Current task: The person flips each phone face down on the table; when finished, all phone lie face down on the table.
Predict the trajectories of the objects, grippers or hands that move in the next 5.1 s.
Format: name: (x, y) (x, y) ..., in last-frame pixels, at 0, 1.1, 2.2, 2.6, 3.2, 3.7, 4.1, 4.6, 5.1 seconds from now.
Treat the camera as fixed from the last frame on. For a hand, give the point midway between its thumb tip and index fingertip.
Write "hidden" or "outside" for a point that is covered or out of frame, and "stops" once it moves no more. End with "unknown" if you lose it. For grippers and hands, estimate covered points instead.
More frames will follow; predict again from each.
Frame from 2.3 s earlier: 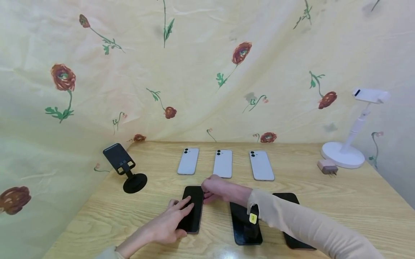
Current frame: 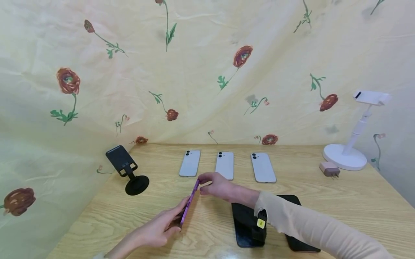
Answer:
left hand: (191, 212) (187, 208) (184, 205) (182, 202) (179, 206) (180, 208) (180, 209) (216, 217) (250, 226)
right hand: (206, 186) (194, 195) (192, 200) (191, 203) (190, 208) (191, 209) (193, 207) (240, 183) (261, 191)

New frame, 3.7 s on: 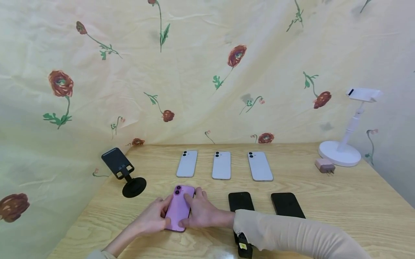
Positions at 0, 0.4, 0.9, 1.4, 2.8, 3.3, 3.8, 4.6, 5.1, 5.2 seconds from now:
blue phone: (243, 216) (243, 216) (243, 216) (243, 216) (245, 217) (243, 215) (238, 213) (235, 212) (232, 212) (231, 212)
left hand: (177, 208) (178, 210) (213, 217) (248, 225) (253, 228) (251, 222) (246, 217) (244, 211) (239, 208) (239, 208)
right hand: (188, 210) (191, 208) (237, 182) (259, 190) (258, 197) (257, 194) (250, 190) (246, 192) (243, 195) (241, 195)

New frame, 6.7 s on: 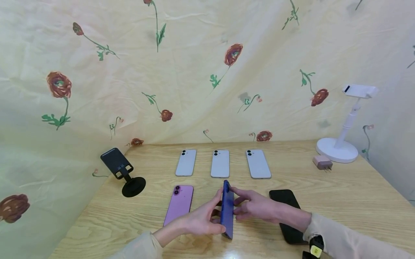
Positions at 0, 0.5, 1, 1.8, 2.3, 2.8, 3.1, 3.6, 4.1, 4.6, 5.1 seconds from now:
left hand: (231, 206) (230, 208) (226, 209) (224, 210) (225, 212) (223, 213) (222, 215) (245, 210) (296, 228) (302, 228) (302, 229)
right hand: (240, 200) (236, 198) (235, 201) (235, 204) (236, 205) (236, 205) (236, 206) (265, 190) (303, 192) (302, 196) (303, 198)

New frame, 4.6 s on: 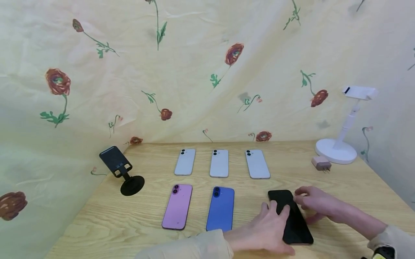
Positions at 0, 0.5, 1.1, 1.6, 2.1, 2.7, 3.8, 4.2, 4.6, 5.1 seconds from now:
pink phone: (290, 217) (291, 216) (291, 216) (291, 214) (288, 212) (286, 211) (281, 211) (277, 211) stops
left hand: (300, 228) (300, 229) (300, 230) (299, 228) (297, 220) (296, 220) (291, 208) (287, 207) (285, 207) (282, 207)
right hand: (301, 197) (301, 198) (304, 200) (304, 199) (299, 200) (296, 202) (289, 201) (286, 201) (284, 201) (282, 200)

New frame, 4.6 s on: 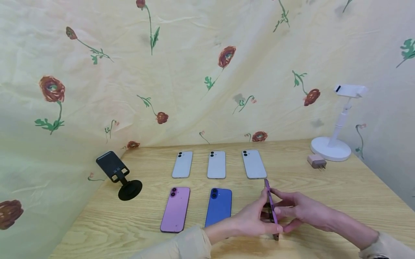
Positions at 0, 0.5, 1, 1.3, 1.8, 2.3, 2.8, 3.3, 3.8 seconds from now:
left hand: (281, 206) (279, 205) (277, 204) (276, 205) (273, 209) (273, 210) (272, 211) (270, 213) (269, 215)

